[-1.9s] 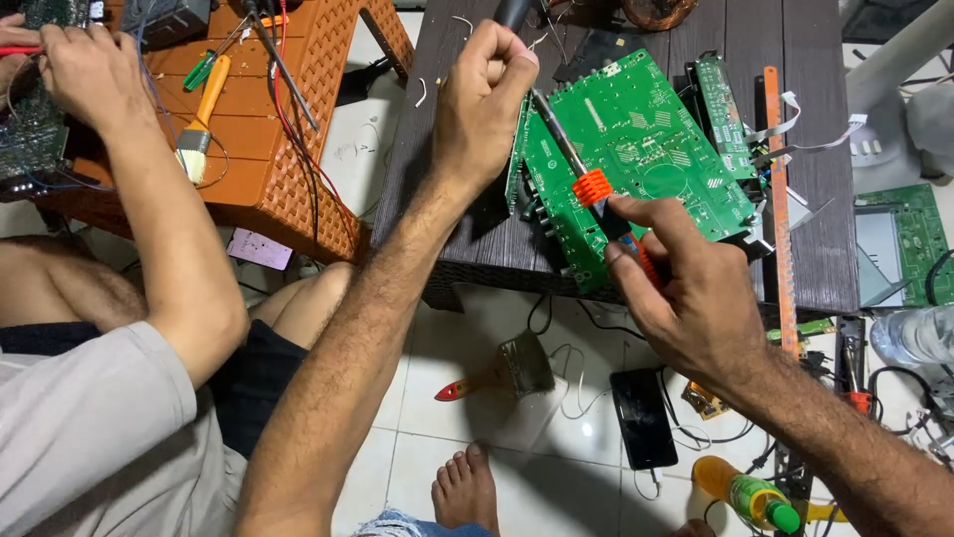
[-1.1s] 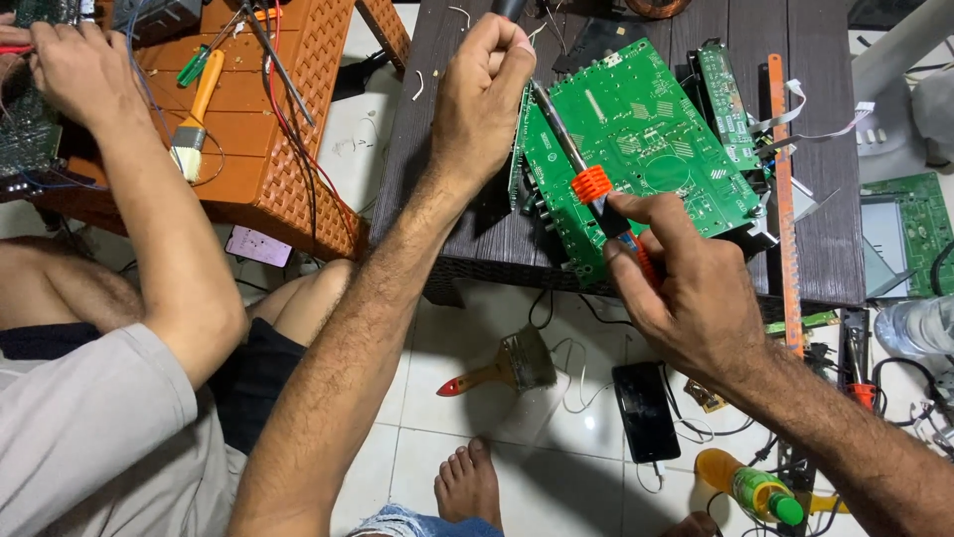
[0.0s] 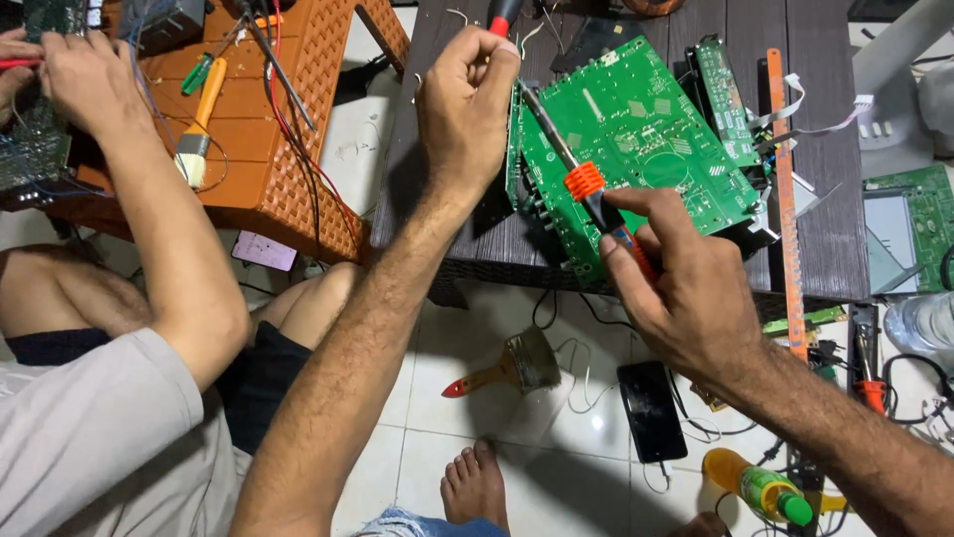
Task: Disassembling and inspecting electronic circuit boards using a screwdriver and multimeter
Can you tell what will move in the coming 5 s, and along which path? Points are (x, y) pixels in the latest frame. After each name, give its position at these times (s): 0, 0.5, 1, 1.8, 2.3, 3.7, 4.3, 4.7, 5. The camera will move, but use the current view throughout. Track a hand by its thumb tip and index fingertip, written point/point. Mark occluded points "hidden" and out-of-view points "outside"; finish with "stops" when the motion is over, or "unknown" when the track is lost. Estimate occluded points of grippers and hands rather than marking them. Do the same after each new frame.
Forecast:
right hand: (614, 247)/(611, 202) (611, 243)/(610, 197) (612, 246)/(606, 200) (618, 231)/(611, 202) (621, 224)/(611, 197) (620, 220)/(605, 194) (608, 239)/(604, 192) stops

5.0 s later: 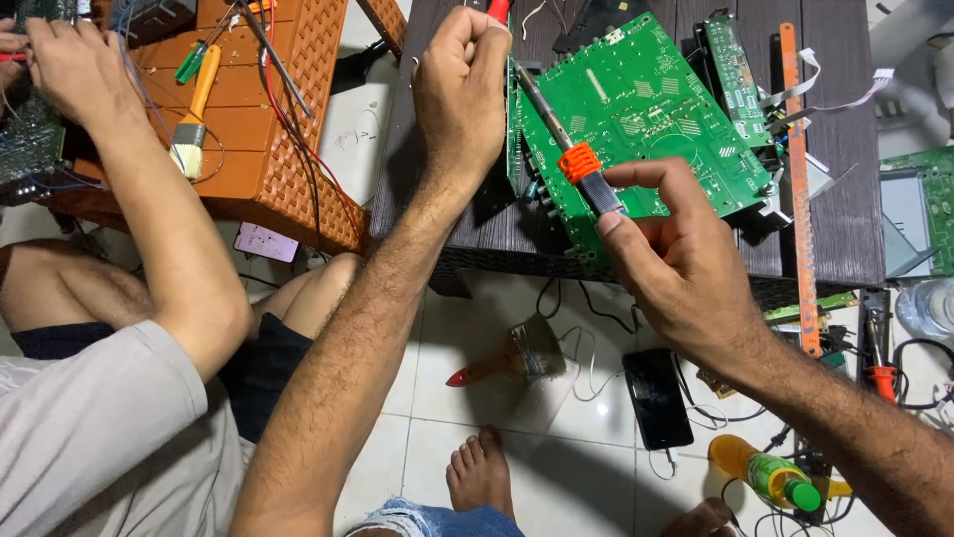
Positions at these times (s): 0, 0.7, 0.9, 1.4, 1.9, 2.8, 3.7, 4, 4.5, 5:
left hand: (498, 31)/(505, 53) (496, 29)/(504, 54) (498, 28)/(506, 54) (499, 29)/(504, 56) (497, 29)/(502, 56) (495, 32)/(502, 56) (503, 28)/(505, 51) (490, 37)/(496, 54) (488, 45)/(496, 67) (488, 48)/(500, 65)
right hand: (613, 228)/(608, 186) (617, 214)/(611, 184) (617, 211)/(611, 182) (615, 215)/(612, 186) (616, 221)/(610, 180) (618, 220)/(613, 179) (628, 216)/(628, 171) (630, 225)/(626, 179) (616, 233)/(615, 188) (613, 231)/(608, 185)

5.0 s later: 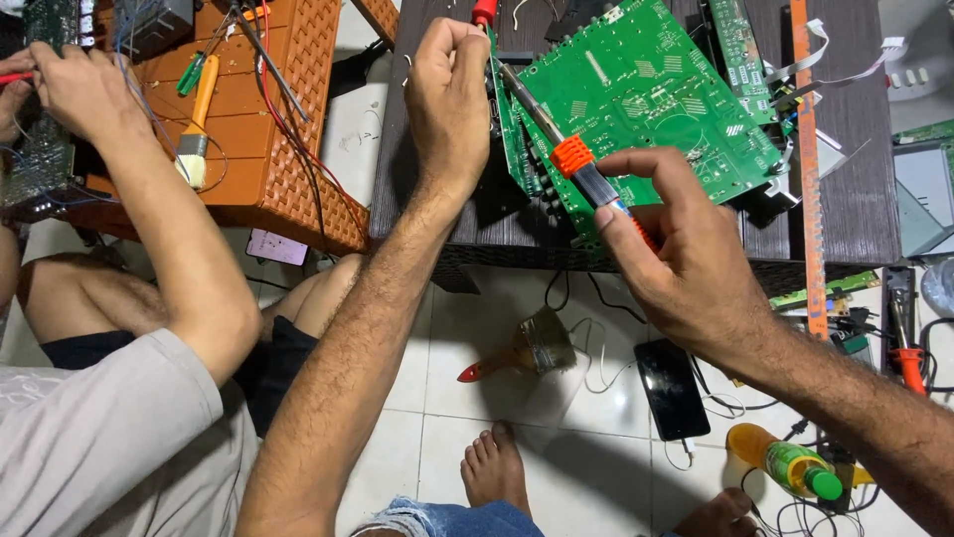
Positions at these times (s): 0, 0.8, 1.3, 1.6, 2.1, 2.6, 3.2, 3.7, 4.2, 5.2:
soldering iron with orange collar: (572, 155) (576, 159) (583, 162) (586, 161) (591, 162) (577, 173) stops
small notched green circuit board: (510, 119) (516, 118) (524, 120) (525, 119) (512, 117) (486, 131) (497, 134) (506, 130) stops
left hand: (476, 38)/(490, 55) (482, 39)/(493, 55) (494, 35)/(502, 56) (497, 31)/(508, 52) (488, 34)/(484, 55) (482, 43)/(482, 63) stops
right hand: (611, 221)/(605, 173) (615, 223)/(608, 185) (622, 221)/(611, 193) (622, 220)/(612, 192) (631, 222)/(617, 189) (619, 231)/(605, 194) (620, 231)/(607, 193) (618, 233)/(607, 194) (615, 232)/(601, 197) (614, 234)/(601, 198)

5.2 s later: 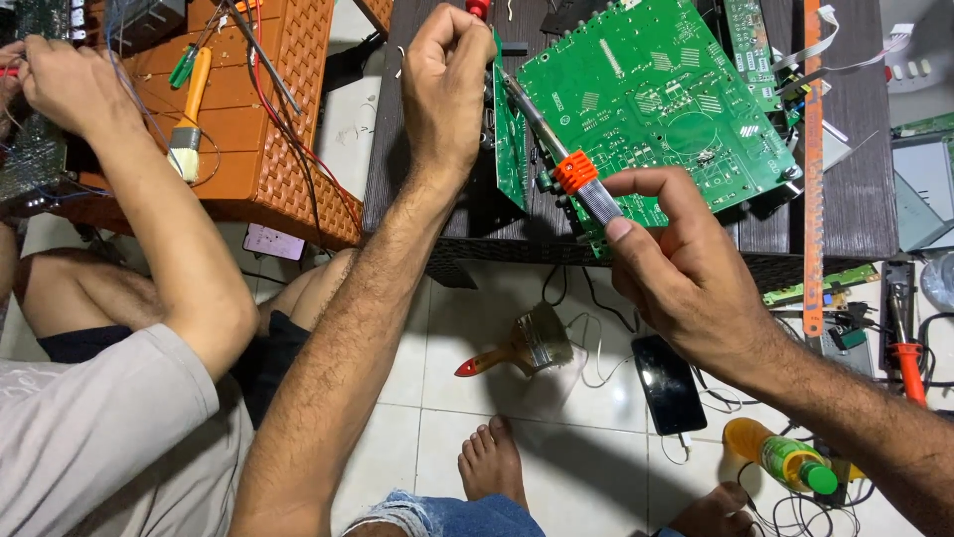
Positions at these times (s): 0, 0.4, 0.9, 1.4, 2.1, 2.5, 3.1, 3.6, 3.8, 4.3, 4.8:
soldering iron with orange collar: (577, 172) (577, 171) (577, 169) (580, 169) (586, 168) (589, 168) (593, 168) (590, 169) (591, 169) stops
left hand: (481, 34)/(485, 63) (481, 32)/(485, 61) (476, 32)/(490, 57) (479, 31)/(493, 54) (492, 26)/(495, 49) (495, 26)/(500, 49) (500, 23)/(511, 46) (495, 26)/(506, 47) (496, 26)/(507, 44) stops
right hand: (618, 234)/(604, 197) (617, 231)/(603, 196) (620, 226)/(604, 196) (624, 226)/(607, 197) (633, 225)/(616, 198) (632, 224)/(618, 198) (636, 230)/(622, 193) (627, 236)/(619, 193) (629, 236)/(621, 190) (629, 244)/(626, 187) (632, 239)/(628, 185)

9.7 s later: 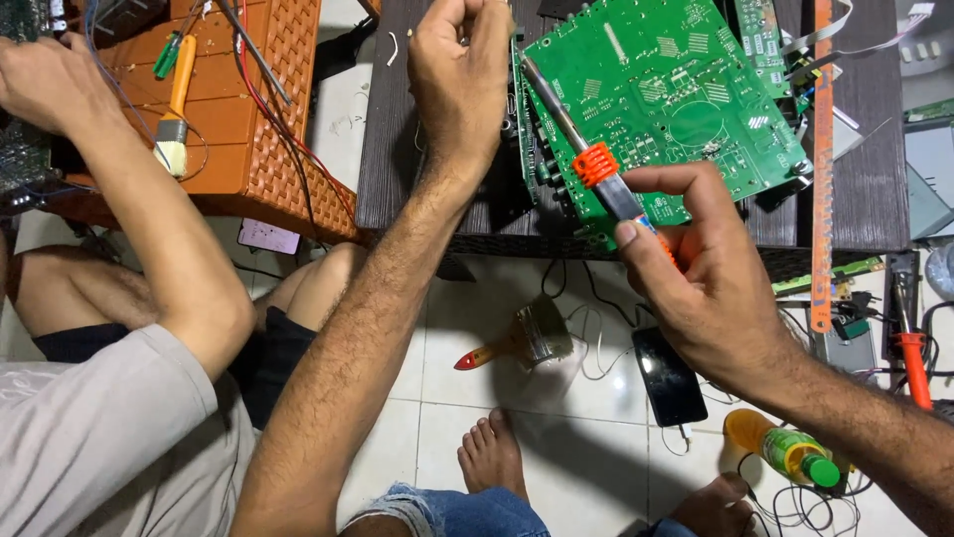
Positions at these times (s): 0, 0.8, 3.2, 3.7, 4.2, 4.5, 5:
soldering iron with orange collar: (595, 164) (630, 134) hidden (604, 418) (586, 254) (587, 214) hidden
small notched green circuit board: (523, 124) (512, 118) hidden hidden (529, 118) (396, 144) (388, 134)
left hand: (501, 1)/(505, 37) (479, 15)/(485, 42) (296, 211)/(320, 165) unknown
right hand: (628, 243)/(629, 186) (663, 211)/(661, 165) outside (592, 455)/(603, 423) (589, 289)/(599, 277) (592, 237)/(610, 239) (595, 219)/(606, 223)

